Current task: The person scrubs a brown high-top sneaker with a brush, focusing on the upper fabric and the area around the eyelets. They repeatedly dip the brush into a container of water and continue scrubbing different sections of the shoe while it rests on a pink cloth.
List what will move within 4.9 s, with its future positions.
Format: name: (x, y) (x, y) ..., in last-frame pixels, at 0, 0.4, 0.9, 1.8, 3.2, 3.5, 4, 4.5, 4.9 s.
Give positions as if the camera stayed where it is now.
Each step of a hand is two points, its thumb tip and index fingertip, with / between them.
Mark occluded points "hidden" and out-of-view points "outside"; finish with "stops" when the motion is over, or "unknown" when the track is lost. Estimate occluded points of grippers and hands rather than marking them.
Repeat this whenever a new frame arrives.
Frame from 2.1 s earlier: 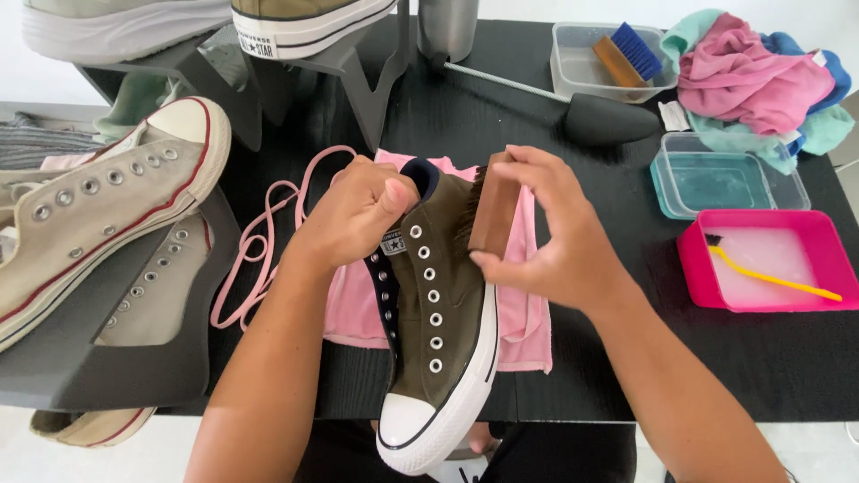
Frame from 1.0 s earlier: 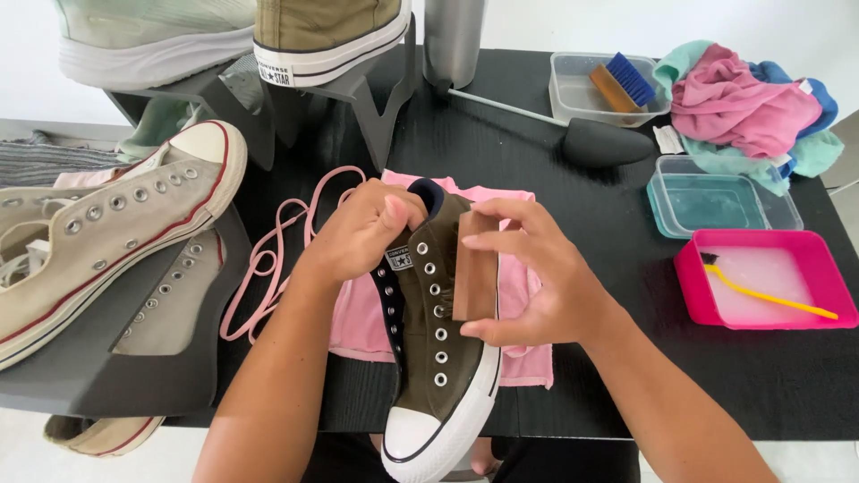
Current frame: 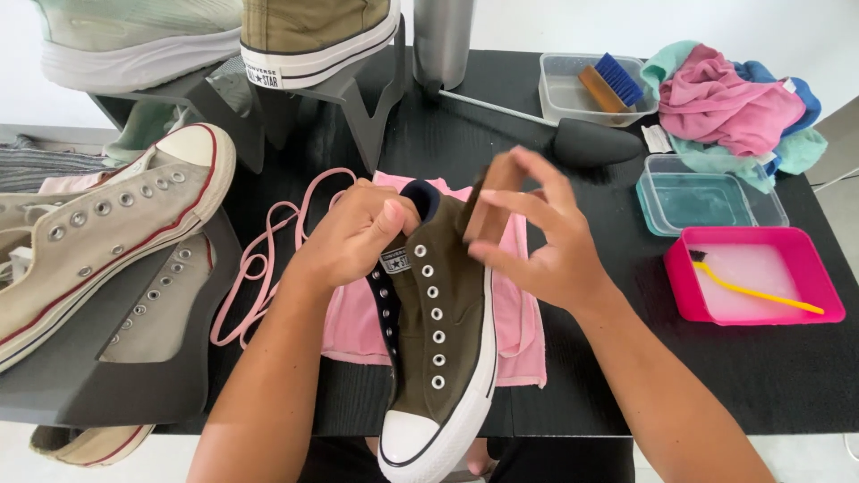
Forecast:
olive-brown high-top sneaker: (438, 329) (437, 328) (438, 333) (430, 332) (444, 337) (460, 341) (463, 341) (468, 348) (461, 347)
wooden brush with dark bristles: (491, 201) (487, 220) (486, 264) (488, 215) (489, 223) (508, 198) (510, 184) (529, 183) (541, 188)
left hand: (397, 205)/(403, 246) (394, 208)/(408, 247) (400, 207)/(413, 252) (405, 212)/(368, 235) (434, 240)/(421, 275) (443, 266)/(460, 287) (442, 277)/(458, 288) (433, 244)/(466, 242) (448, 209)/(442, 199)
right hand: (474, 249)/(489, 200) (472, 265)/(498, 186) (488, 313)/(479, 220) (471, 264)/(500, 184) (486, 275)/(508, 190) (505, 242)/(538, 180) (498, 222)/(540, 171) (517, 214)/(561, 159) (521, 215)/(576, 158)

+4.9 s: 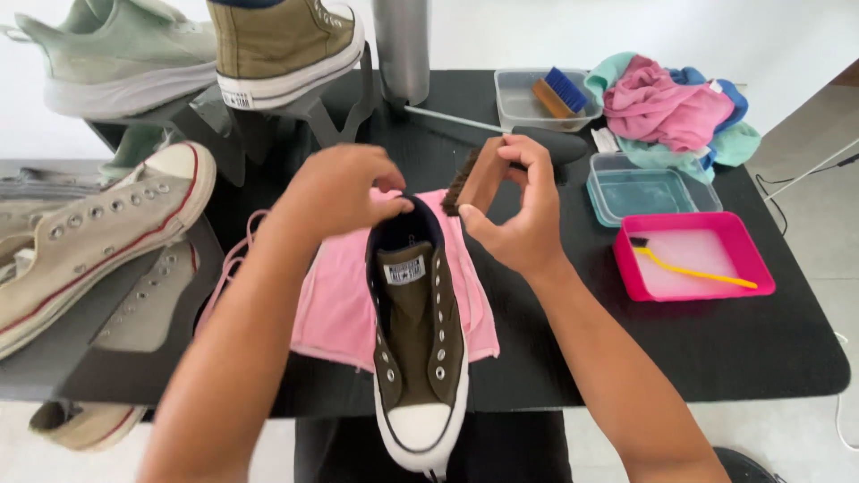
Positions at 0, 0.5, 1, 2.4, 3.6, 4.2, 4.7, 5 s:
olive-brown high-top sneaker: (419, 326) (403, 265) (348, 211) (388, 210) (407, 214) (406, 213) (403, 209) (410, 198)
wooden brush with dark bristles: (476, 178) (519, 162) (507, 165) (494, 194) (511, 176) (521, 178) (520, 178) (528, 172)
left hand: (402, 202)/(397, 194) (352, 151)/(336, 155) (261, 140)/(225, 163) (295, 167)/(292, 177) (309, 177)/(315, 201) (317, 200)/(322, 189) (321, 186)/(320, 185) (322, 184)/(320, 189)
right hand: (461, 203)/(504, 151) (510, 192)/(561, 141) (500, 188)/(540, 135) (492, 232)/(509, 146) (490, 210)/(531, 142) (502, 210)/(544, 138) (501, 211)/(554, 139) (507, 205)/(549, 147)

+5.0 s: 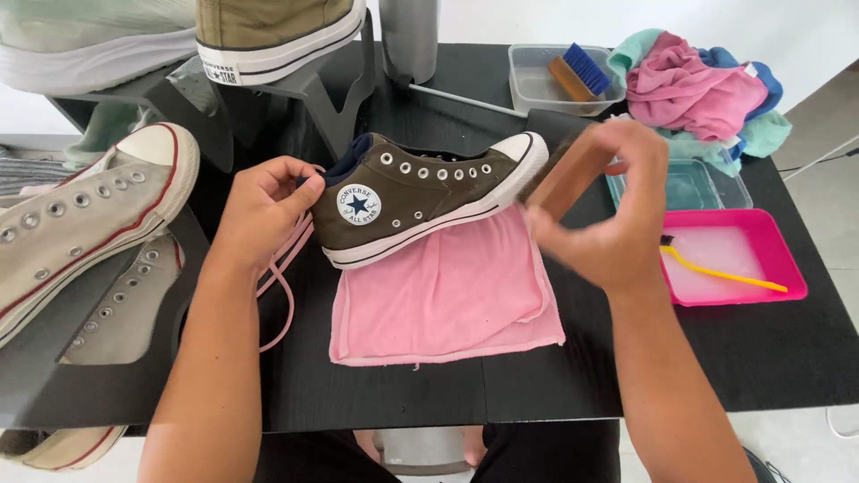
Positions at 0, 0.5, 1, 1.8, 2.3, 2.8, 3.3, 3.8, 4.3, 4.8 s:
olive-brown high-top sneaker: (420, 195) (414, 188) (418, 193) (422, 210) (423, 214) (423, 214) (427, 208) stops
wooden brush with dark bristles: (564, 174) (466, 459) (534, 157) (515, 209) (507, 190) (547, 182) (532, 167) (532, 180) (552, 182) (570, 182)
left hand: (323, 179)/(320, 185) (308, 168)/(316, 178) (318, 175)/(324, 178) (322, 208)/(344, 189) (330, 205)/(352, 182) (336, 203)/(350, 209) (360, 212)/(366, 215) (371, 219)/(378, 212) (366, 206)/(372, 211) (355, 201)/(367, 210)
right hand: (536, 211)/(591, 147) outside/(575, 442) (506, 178)/(558, 117) (485, 226)/(525, 176) (480, 210)/(512, 166) (517, 202)/(545, 154) (512, 217)/(531, 145) (524, 225)/(526, 157) (542, 227)/(539, 167) (560, 223)/(557, 164)

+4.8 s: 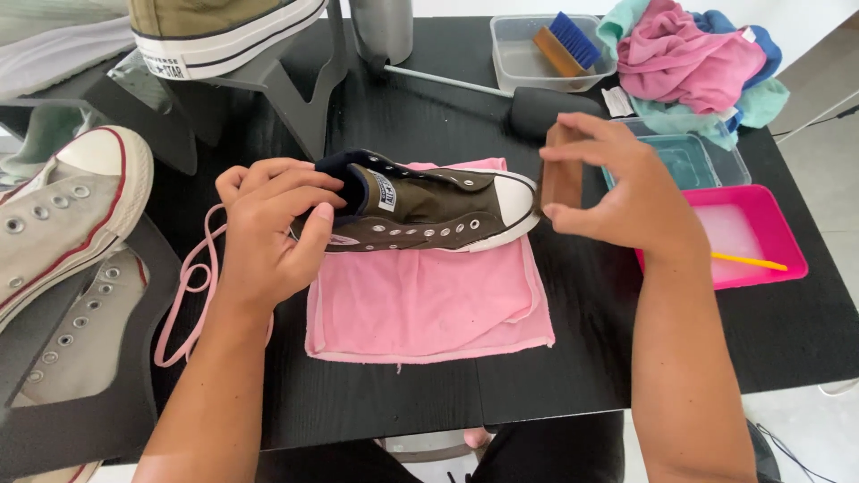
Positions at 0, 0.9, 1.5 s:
wooden brush with dark bristles: (560, 170) (537, 178) (570, 136)
left hand: (327, 205)/(341, 214) (303, 192)/(328, 203) (296, 192)/(330, 202)
right hand: (550, 215)/(545, 152) (535, 217)/(533, 159) (545, 179)/(566, 130)

